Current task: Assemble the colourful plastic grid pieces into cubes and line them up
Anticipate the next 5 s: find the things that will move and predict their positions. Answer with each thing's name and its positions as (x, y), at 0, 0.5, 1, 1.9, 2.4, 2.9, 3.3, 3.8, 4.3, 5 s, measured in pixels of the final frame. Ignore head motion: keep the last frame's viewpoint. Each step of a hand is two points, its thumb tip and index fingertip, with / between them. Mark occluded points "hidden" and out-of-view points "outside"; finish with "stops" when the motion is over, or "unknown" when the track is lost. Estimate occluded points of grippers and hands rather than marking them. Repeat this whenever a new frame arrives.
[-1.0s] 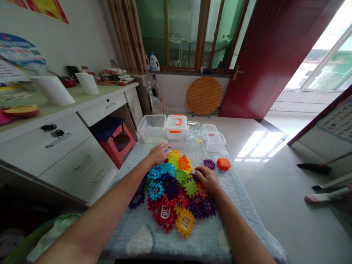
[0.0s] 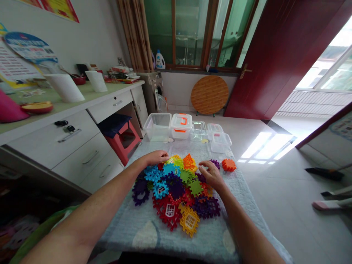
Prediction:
light blue window grid piece: (152, 170) (152, 170) (152, 170) (140, 174) (143, 165) (155, 170) (156, 169) (156, 171) (157, 167) (157, 167)
left hand: (170, 159)/(167, 161) (154, 154)/(157, 155) (147, 169)/(149, 165) (142, 179)/(144, 173) (147, 164)/(147, 163) (158, 177)/(160, 162) (155, 178)/(161, 164) (149, 179)/(162, 166) (159, 172)/(161, 162) (157, 175)/(159, 164)
right hand: (200, 167)/(198, 166) (182, 164)/(180, 167) (198, 171)/(196, 167) (203, 177)/(200, 176) stops

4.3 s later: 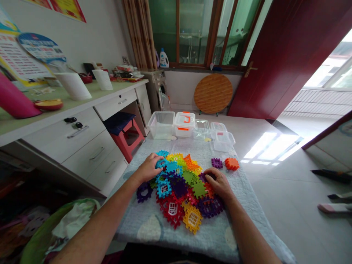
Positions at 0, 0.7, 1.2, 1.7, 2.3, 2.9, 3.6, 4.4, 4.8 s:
light blue window grid piece: (161, 164) (161, 163) (162, 162) (163, 163) (178, 155) (171, 154) (150, 152) stops
left hand: (163, 168)/(165, 159) (160, 172)/(163, 161) (163, 172)/(165, 161) (163, 171)/(165, 161) (180, 163)/(182, 151) (173, 162)/(174, 151) (148, 157)/(152, 150) (146, 157)/(153, 151) (145, 154)/(149, 145)

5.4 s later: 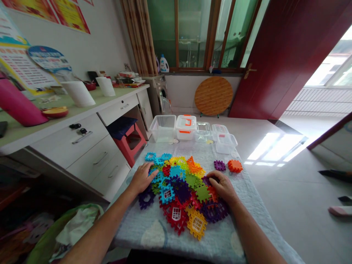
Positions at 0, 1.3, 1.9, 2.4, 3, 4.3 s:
light blue cut-out grid piece: (166, 157) (169, 155) (159, 160) (161, 160) (150, 154) (152, 156)
left hand: (157, 170)/(155, 165) (166, 158)/(170, 155) (157, 156)/(159, 155) (159, 166)/(161, 159) (149, 158)/(150, 147) (147, 162)/(153, 154)

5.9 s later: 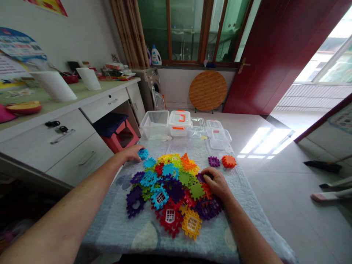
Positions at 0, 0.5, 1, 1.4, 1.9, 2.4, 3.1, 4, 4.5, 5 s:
light blue solid grid piece: (150, 164) (150, 164) (150, 164) (150, 164) (149, 163) (133, 165) (129, 173) (126, 173) (126, 163) (143, 152)
left hand: (139, 160)/(145, 151) (139, 160)/(145, 153) (138, 160)/(147, 147) (144, 166)/(156, 162) (142, 167)/(154, 160) (134, 169)/(136, 157) (130, 177)/(132, 166) (128, 177)/(130, 173) (127, 171)/(134, 155) (142, 160)/(147, 148)

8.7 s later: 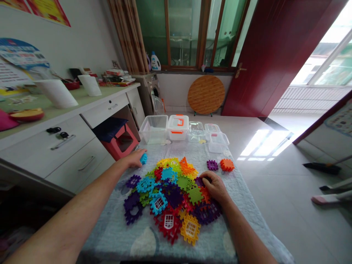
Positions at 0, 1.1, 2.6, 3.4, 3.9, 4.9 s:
light blue solid grid piece: (168, 173) (168, 173) (168, 173) (186, 174) stops
right hand: (204, 179)/(200, 180) (204, 180)/(200, 179) (176, 173)/(173, 169) (190, 173)/(188, 174) (189, 183)/(187, 179) (186, 182)/(184, 175)

